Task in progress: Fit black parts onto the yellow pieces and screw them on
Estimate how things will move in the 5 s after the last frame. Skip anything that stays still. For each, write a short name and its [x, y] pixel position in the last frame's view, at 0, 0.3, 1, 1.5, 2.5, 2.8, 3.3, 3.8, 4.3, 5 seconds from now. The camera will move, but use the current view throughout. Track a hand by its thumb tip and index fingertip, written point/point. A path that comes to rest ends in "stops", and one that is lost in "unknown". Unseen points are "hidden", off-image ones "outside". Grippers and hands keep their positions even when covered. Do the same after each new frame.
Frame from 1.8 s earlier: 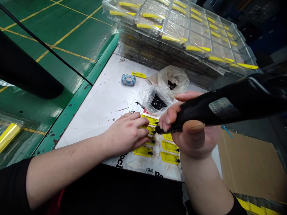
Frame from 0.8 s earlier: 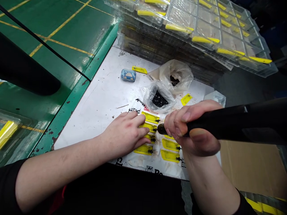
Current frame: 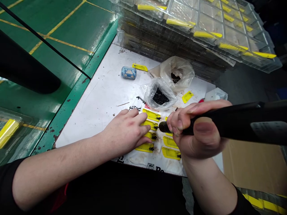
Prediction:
black electric screwdriver: [233, 122] [234, 124] [230, 125] [236, 119] [278, 104] [270, 104] [269, 106] [277, 106] outside hidden
tiny black screw: hidden hidden hidden hidden hidden hidden hidden hidden [174, 99] [179, 121]
left hand: [152, 141]/[146, 130] [151, 142]/[146, 130] [152, 142]/[146, 129] [151, 141]/[146, 129] [168, 114]/[160, 106] [165, 112]/[162, 102] [169, 113]/[166, 99] [169, 109]/[169, 95] [170, 100]/[173, 100] [181, 124]/[178, 124]
right hand: [197, 119]/[196, 116] [200, 123]/[201, 115] [197, 125]/[196, 114] [215, 130]/[205, 106] [236, 103]/[237, 99] [228, 103]/[232, 101] [228, 103]/[229, 92] [234, 101]/[235, 96] [254, 104]/[257, 90] unknown

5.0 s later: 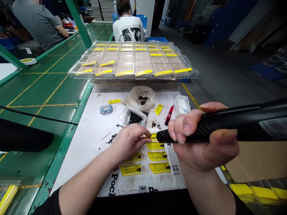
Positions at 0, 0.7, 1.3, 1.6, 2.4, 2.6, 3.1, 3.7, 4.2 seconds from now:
black electric screwdriver: [226, 125] [216, 129] [211, 131] [208, 131] [198, 131] [199, 130] [177, 141] [128, 156] [125, 154]
tiny black screw: [150, 137] [151, 140] [152, 141] [153, 142] [150, 142] [139, 145] [130, 167] hidden hidden
left hand: [151, 139]/[150, 139] [152, 140]/[150, 140] [153, 143]/[153, 144] [154, 144]/[152, 144] [151, 144]/[149, 144] [156, 155]/[152, 136] [128, 168]/[125, 157] [135, 175]/[131, 165] [134, 173]/[131, 166]
right hand: [232, 124]/[204, 112] [222, 132]/[202, 114] [243, 145]/[212, 114] [250, 137]/[214, 113] [223, 139]/[199, 115] [213, 136]/[194, 116] [178, 161]/[160, 129] [127, 170]/[124, 143] [120, 168]/[124, 140]

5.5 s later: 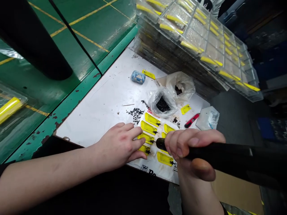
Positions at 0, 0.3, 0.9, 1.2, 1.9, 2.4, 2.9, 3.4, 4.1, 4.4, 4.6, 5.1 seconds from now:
black electric screwdriver: [229, 160] [224, 165] [223, 167] [225, 168] [225, 167] [223, 168] [223, 166] outside [284, 143] [277, 140] [274, 140] [286, 144]
left hand: [148, 157]/[144, 141] [149, 160]/[145, 142] [147, 160]/[144, 141] [147, 160]/[145, 141] [147, 160]/[144, 141] [147, 159]/[145, 141] [147, 160]/[145, 142] [145, 156]/[144, 139] [145, 154]/[147, 138] [158, 131]/[155, 119] [167, 120]/[158, 114] [171, 115]/[169, 105]
right hand: [199, 168]/[198, 146] [194, 177]/[192, 153] [189, 156]/[192, 147] [189, 161]/[190, 148] [193, 156]/[194, 147] [192, 151]/[194, 147] [187, 145]/[194, 148] [255, 164]/[232, 136] [245, 130]/[240, 120] [241, 127]/[242, 119] [235, 126]/[242, 119] [232, 128]/[248, 119]

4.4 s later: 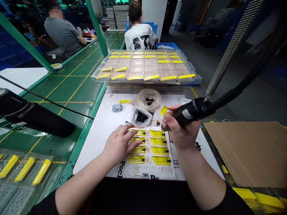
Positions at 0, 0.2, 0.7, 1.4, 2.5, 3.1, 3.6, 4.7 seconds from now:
black electric screwdriver: [186, 114] [186, 114] [188, 115] [199, 114] [195, 119] [194, 121] [192, 119] [144, 162]
tiny black screw: hidden hidden hidden [153, 130] [155, 136] [156, 136] [148, 134] [116, 173]
left hand: [140, 141]/[137, 132] [147, 129]/[141, 126] [147, 124]/[144, 117] [151, 130]/[154, 129] [156, 137]/[158, 135] [156, 137]/[158, 136] [159, 145]/[160, 129] [137, 162]/[136, 162]
right hand: [165, 117]/[168, 110] [164, 117]/[169, 110] [164, 118]/[169, 109] [177, 116]/[178, 109] [192, 123]/[186, 114] [196, 125]/[186, 113] [186, 124]/[178, 115] [138, 170]/[137, 149]

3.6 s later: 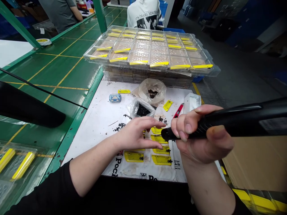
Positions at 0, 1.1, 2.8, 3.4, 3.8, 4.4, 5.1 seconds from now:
black electric screwdriver: [229, 122] [198, 156] [178, 170] [147, 164] [148, 164] [174, 174] [178, 176]
tiny black screw: [155, 136] [110, 183] hidden hidden hidden hidden hidden
left hand: [163, 146]/[165, 127] [134, 162]/[133, 160] [133, 163]/[133, 163] [133, 163]/[132, 164] [132, 163]/[133, 164] [133, 162]/[131, 166] [133, 162]/[133, 164]
right hand: [217, 129]/[202, 113] [143, 198]/[140, 156] [147, 195]/[138, 165] [137, 172]/[142, 179] [152, 181]/[146, 178] [154, 192]/[145, 171] [165, 200]/[154, 179]

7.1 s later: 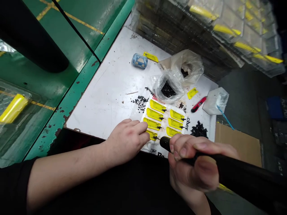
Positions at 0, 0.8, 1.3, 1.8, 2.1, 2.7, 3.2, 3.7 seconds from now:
yellow plastic piece with black part: hidden [179, 148] [172, 138] [173, 136] [170, 134] [171, 130] [171, 125] [172, 120]
yellow plastic piece with black part: hidden [174, 131] [174, 131] [174, 131] [174, 131] [174, 129] [173, 124] [173, 118]

